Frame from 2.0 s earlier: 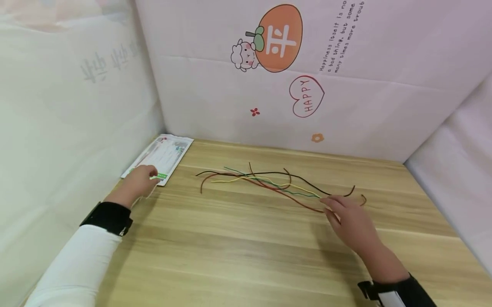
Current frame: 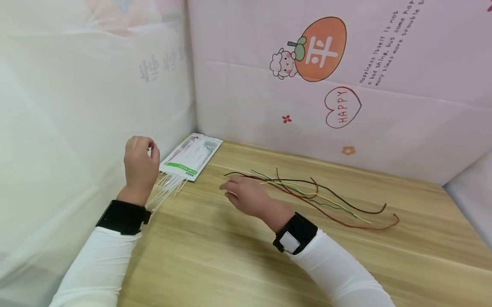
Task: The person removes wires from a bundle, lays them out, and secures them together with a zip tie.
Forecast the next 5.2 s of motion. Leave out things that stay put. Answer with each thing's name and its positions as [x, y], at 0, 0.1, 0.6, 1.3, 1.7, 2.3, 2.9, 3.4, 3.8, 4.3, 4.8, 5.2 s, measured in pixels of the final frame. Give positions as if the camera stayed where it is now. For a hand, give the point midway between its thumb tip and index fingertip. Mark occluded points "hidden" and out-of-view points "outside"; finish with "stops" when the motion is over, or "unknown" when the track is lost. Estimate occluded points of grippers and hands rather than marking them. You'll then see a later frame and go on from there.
bundle of colored wires: [300, 190] [300, 190] [300, 190] [300, 190] [300, 190] [314, 195] [317, 201] [308, 202] [312, 203] [318, 201] [320, 203] [315, 200]
white zip tie: [151, 151] [150, 141] [202, 166] [312, 219] [367, 231] [356, 229] [334, 213] [327, 214] [326, 216] [317, 213] [322, 233] [318, 215]
left hand: [157, 144] [155, 139] [173, 127] [286, 171] [311, 185] [317, 199] [317, 202] [312, 189] [319, 191] stops
right hand: [228, 192] [229, 192] [246, 183] [303, 202] [355, 225] [351, 227] [338, 216] [333, 219] [331, 219] [332, 229] [332, 233] [330, 229]

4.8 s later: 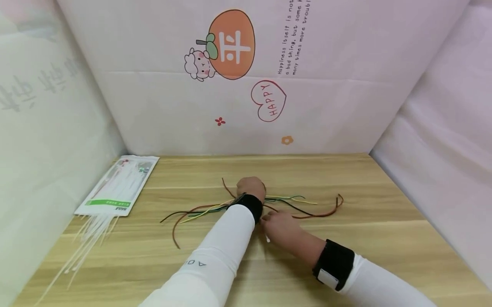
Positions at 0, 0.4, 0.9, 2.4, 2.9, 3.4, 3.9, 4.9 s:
bundle of colored wires: [264, 201] [261, 199] [253, 198] stops
white zip tie: [265, 233] [260, 215] [255, 205] [261, 193] [263, 194] [259, 198] stops
left hand: [259, 188] [259, 187] [255, 182] [264, 178] [264, 179] [265, 185] stops
right hand: [272, 231] [269, 228] [269, 222] [264, 178] [265, 178] [264, 182] [263, 185] [263, 189]

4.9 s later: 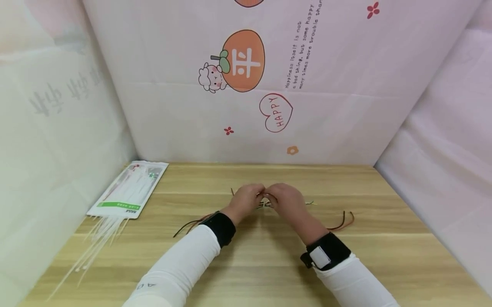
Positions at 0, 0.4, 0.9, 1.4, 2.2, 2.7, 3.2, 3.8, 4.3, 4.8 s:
white zip tie: [264, 200] [263, 199] [266, 201] [269, 206] [277, 208] [270, 224] [266, 227] [261, 229] [272, 226] [273, 229]
left hand: [271, 195] [269, 194] [267, 196] [267, 197] [266, 198] [264, 199] [266, 207] [264, 209] [264, 210] [250, 217]
right hand: [270, 195] [269, 197] [269, 199] [271, 200] [275, 202] [274, 225] [270, 206] stops

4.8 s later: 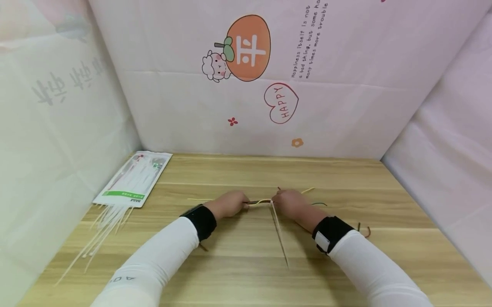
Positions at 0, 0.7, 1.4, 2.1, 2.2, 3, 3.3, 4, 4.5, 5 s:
bundle of colored wires: [266, 201] [267, 205] [267, 205] [278, 200] [277, 199] [266, 197] [265, 198] [264, 196] [261, 192] [258, 195]
white zip tie: [277, 223] [280, 229] [280, 229] [279, 224] [274, 215] [268, 219] [273, 227] [268, 222] [272, 231] [260, 231]
left hand: [253, 210] [208, 206] [196, 180] [284, 201] [283, 200] [268, 201] [267, 201] [266, 201] [264, 198] [261, 200]

